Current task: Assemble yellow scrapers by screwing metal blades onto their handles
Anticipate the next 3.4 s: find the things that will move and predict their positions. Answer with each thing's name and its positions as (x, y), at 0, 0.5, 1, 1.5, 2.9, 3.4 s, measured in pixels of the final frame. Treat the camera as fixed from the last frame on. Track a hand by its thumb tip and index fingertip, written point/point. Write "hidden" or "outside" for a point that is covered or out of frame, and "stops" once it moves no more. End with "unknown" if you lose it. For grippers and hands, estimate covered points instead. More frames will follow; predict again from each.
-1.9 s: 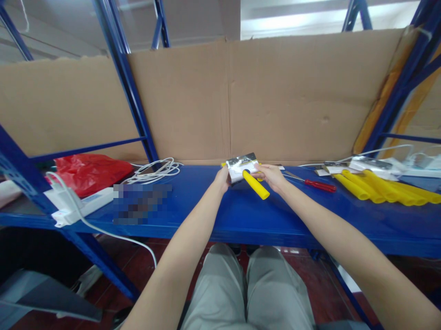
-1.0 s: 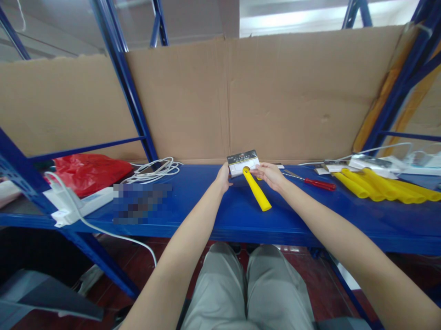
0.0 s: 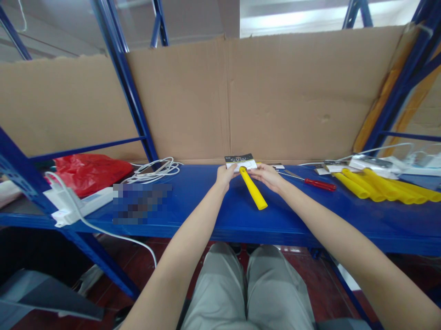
yellow scraper (assembled): (252, 186) (249, 184) (252, 187) (258, 189) (259, 183) (278, 164)
black and white cardboard sleeve: (240, 162) (235, 163) (237, 167) (236, 172) (248, 158) (273, 143)
left hand: (237, 165)/(238, 162) (232, 165)/(232, 162) (236, 170)/(235, 163) (238, 173)/(232, 165) (229, 160)/(229, 162) (237, 168)/(236, 165)
right hand: (248, 172)/(248, 167) (249, 171)/(251, 167) (243, 178)/(247, 166) (247, 183)/(244, 173) (251, 175)/(245, 166) (272, 157)/(271, 148)

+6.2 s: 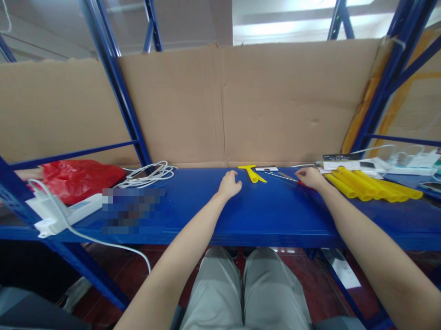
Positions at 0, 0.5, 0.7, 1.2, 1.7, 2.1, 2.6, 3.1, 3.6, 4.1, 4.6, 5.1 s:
yellow T-shaped scraper handle: (252, 173) (252, 173) (252, 173) (247, 172) (244, 174) (241, 174) (235, 176) (233, 176) (233, 178) (235, 183) (232, 184) (233, 187)
metal scraper blade: (285, 175) (285, 175) (285, 175) (285, 175) (287, 175) (287, 173) (284, 165) (280, 165) (277, 164) (277, 163) (272, 166) (254, 177)
left hand: (239, 182)/(240, 175) (259, 187)/(262, 177) (261, 188)/(263, 180) (256, 184)/(253, 182) (242, 180)/(240, 180) (239, 181)/(239, 180) (226, 178)/(224, 178) (225, 181)/(229, 177) (224, 184)/(228, 177) (229, 182)/(232, 180) (237, 184)/(242, 179) (240, 186)/(243, 179)
right hand: (299, 175)/(294, 176) (298, 176)/(295, 177) (296, 173)/(294, 176) (285, 178)/(292, 175) (285, 178)/(292, 174) (290, 177)/(293, 175) (288, 169)/(289, 170) (286, 169)/(286, 170) (284, 168)/(284, 169) (284, 168)/(283, 169) (279, 169)/(280, 169) (256, 181)/(260, 178)

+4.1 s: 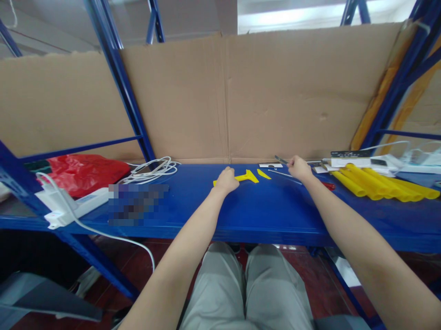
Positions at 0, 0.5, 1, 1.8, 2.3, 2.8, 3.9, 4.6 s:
metal scraper blade: (282, 159) (276, 162) (258, 174) (255, 170) (256, 171) (258, 173) (259, 177) (265, 182)
left hand: (232, 179)/(235, 176) (240, 181)/(246, 175) (243, 182)/(246, 176) (244, 180)/(248, 170) (245, 180)/(251, 169) (247, 180)/(254, 169) (251, 182)/(257, 174) (256, 187)/(264, 180)
right hand: (289, 165)/(288, 165) (283, 165)/(284, 166) (260, 177)/(264, 175) (256, 178)/(261, 178) (256, 178)/(260, 179) (257, 181)/(261, 183) (255, 177)/(260, 179) (259, 173)/(265, 176)

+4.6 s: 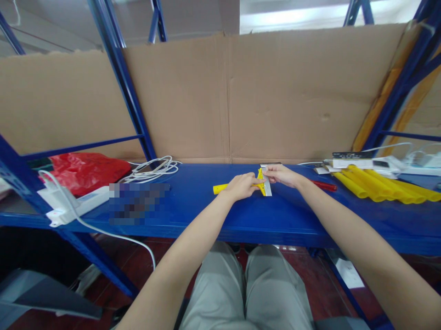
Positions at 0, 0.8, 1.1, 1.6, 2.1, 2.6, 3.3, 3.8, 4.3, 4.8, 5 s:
metal scraper blade: (267, 182) (256, 172) (257, 169) (256, 173) (257, 180) (257, 187) (258, 187) (258, 187) (260, 187) stops
small yellow clamp plate: hidden hidden hidden (265, 175) (263, 174) (263, 176) (262, 176) (261, 176) (268, 165) (270, 178) (266, 181)
left hand: (258, 187)/(266, 181) (251, 179)/(257, 172) (250, 178)/(257, 170) (250, 179)/(255, 171) (250, 186)/(256, 180) (249, 188)/(255, 185) (251, 187)/(254, 186) (250, 188)/(256, 183) (251, 189)/(258, 178) stops
right hand: (261, 173)/(266, 176) (259, 179)/(261, 178) (258, 179)/(262, 178) (267, 168)/(266, 172) (265, 178)/(269, 181) (274, 179)/(273, 183) (267, 180)/(268, 182) (269, 179)/(269, 179) (275, 160)/(274, 163) (268, 171)/(266, 174) (263, 177)/(263, 177)

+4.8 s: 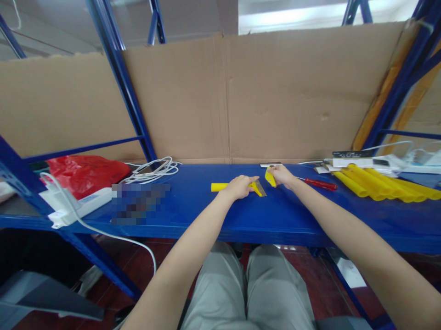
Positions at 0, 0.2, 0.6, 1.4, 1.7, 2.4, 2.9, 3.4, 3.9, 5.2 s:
yellow T-shaped scraper handle: (237, 186) (237, 186) (237, 187) (237, 186) (238, 183) (238, 185) (235, 186) (239, 159) (238, 194) (240, 197)
small yellow clamp plate: (270, 178) (266, 181) (261, 183) (259, 187) (260, 181) (260, 183) (259, 182) (243, 152) (245, 173) (252, 177)
left hand: (252, 189)/(258, 176) (252, 189)/(257, 176) (252, 189)/(259, 178) (252, 189)/(255, 186) (253, 184)/(256, 183) (253, 185)/(257, 177) (251, 183)/(256, 178) (246, 157)/(246, 159) (249, 177)/(249, 177) (256, 183)/(256, 184)
right hand: (268, 170)/(266, 173) (263, 177)/(263, 177) (259, 178)/(262, 180) (258, 178)/(262, 182) (260, 174)/(263, 175) (259, 180)/(260, 178) (256, 178)/(259, 180) (284, 168)/(280, 170) (285, 172)/(278, 169) (284, 171)/(280, 173)

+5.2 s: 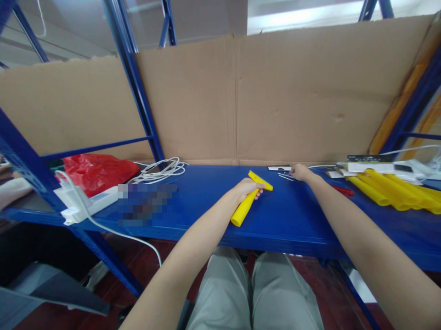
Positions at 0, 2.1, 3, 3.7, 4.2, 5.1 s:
small yellow clamp plate: (260, 180) (253, 175) (249, 174) stops
small screw: hidden (286, 165) (257, 174) stops
left hand: (265, 187)/(264, 187) (260, 179)/(258, 180) (256, 177)/(256, 179) stops
right hand: (293, 174)/(288, 176) (287, 168)/(285, 169) (254, 176)/(257, 176) (256, 177)/(257, 176) (256, 176)/(257, 175) (255, 174)/(254, 167)

